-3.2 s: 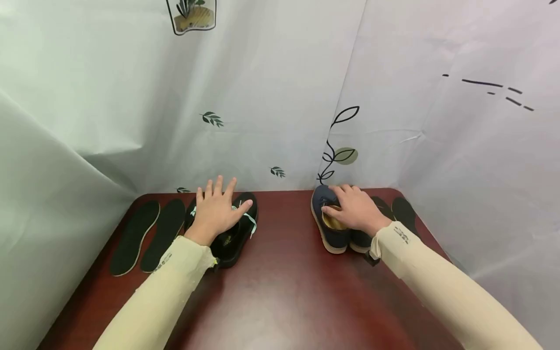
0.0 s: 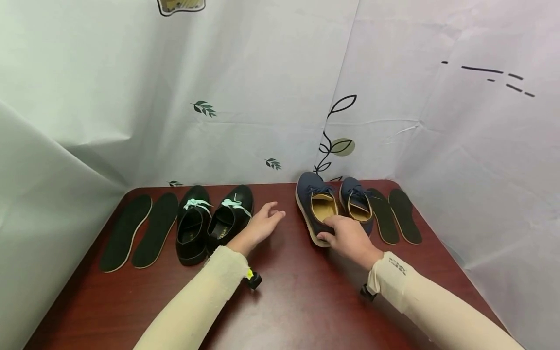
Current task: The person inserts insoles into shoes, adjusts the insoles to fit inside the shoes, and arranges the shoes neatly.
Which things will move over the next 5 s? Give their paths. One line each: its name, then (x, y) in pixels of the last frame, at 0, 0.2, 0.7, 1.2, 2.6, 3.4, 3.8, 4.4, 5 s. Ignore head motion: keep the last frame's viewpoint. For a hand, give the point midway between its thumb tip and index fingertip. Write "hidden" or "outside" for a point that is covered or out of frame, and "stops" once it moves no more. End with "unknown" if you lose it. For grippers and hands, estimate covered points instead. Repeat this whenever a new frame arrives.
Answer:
navy blue lace-up shoe: (318, 208) (312, 209) (297, 216) (287, 227) (282, 252) stops
left hand: (277, 207) (278, 207) (279, 213) (270, 226) (266, 243) (279, 245) (278, 245) (274, 238) (277, 234)
right hand: (320, 239) (316, 243) (300, 253) (286, 264) (285, 295) stops

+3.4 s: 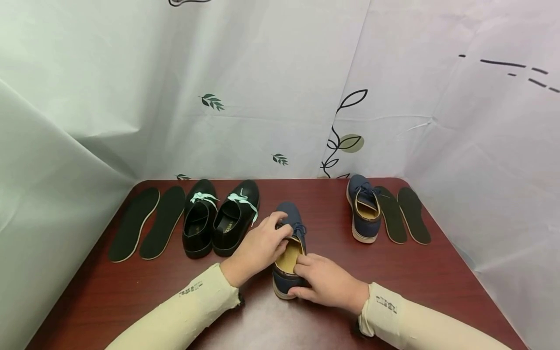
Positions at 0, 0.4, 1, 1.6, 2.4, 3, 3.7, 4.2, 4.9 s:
left hand: (284, 242) (283, 241) (280, 234) (282, 230) (281, 232) stops
right hand: (290, 293) (289, 292) (290, 293) (289, 293) (288, 290) (322, 248) (388, 210) (409, 214) (406, 222)

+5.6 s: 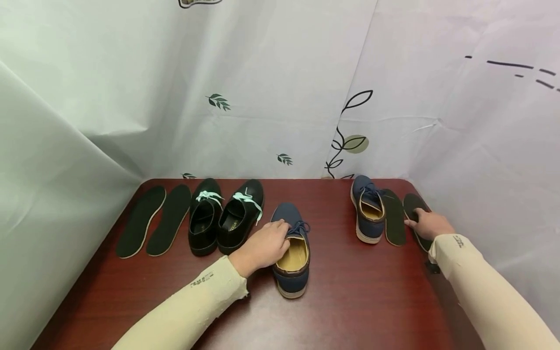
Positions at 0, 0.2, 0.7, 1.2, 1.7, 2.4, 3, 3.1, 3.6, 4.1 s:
black insole: (417, 219) (418, 219) (419, 223) (419, 224) (420, 221) (424, 208) (385, 205) (377, 208) (354, 239) (342, 276)
right hand: (412, 218) (411, 219) (415, 220) (416, 222) (422, 228) (420, 211) (390, 206) (385, 208) (357, 234) (343, 273)

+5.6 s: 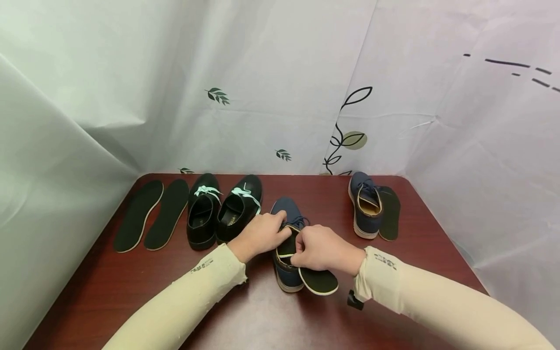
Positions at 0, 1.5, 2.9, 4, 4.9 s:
black insole: (304, 262) (300, 259) (291, 250) hidden (290, 247)
right hand: (297, 263) (293, 268) (299, 266) (284, 255) (284, 282)

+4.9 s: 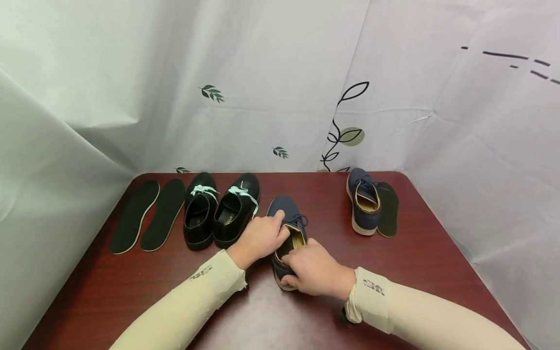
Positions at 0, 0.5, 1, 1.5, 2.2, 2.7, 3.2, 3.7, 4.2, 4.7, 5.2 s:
navy blue lace-up shoe: (287, 242) (289, 243) (292, 242) (309, 221) (329, 194) (339, 191) (341, 197) (342, 200) (340, 201) stops
black insole: (288, 246) (288, 247) (289, 247) (302, 229) (319, 205) (332, 201) (334, 203) stops
left hand: (278, 228) (278, 229) (282, 224) (275, 213) (292, 191) (308, 200) (316, 208) (322, 219) (311, 232) (296, 243) (289, 245)
right hand: (282, 281) (281, 285) (284, 283) (299, 266) (318, 236) (327, 228) (329, 228) (330, 220) (330, 219) (335, 214) (357, 214)

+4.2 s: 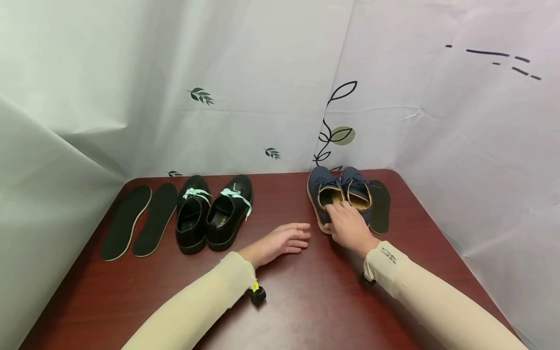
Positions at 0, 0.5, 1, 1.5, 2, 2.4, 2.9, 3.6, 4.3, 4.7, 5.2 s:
navy blue lace-up shoe: (356, 195) (356, 195) (356, 195) (356, 197) (356, 197) (359, 196) (360, 191) (357, 176) (322, 185) (297, 201) (283, 213)
left hand: (303, 232) (289, 243) (282, 245) (280, 247) (280, 249) (279, 249) (278, 244) (277, 234) (277, 220) (278, 212) (273, 221)
right hand: (322, 218) (327, 213) (349, 213) (349, 219) (348, 220) (353, 219) (353, 217) (353, 213) (327, 232) (307, 250) (291, 268)

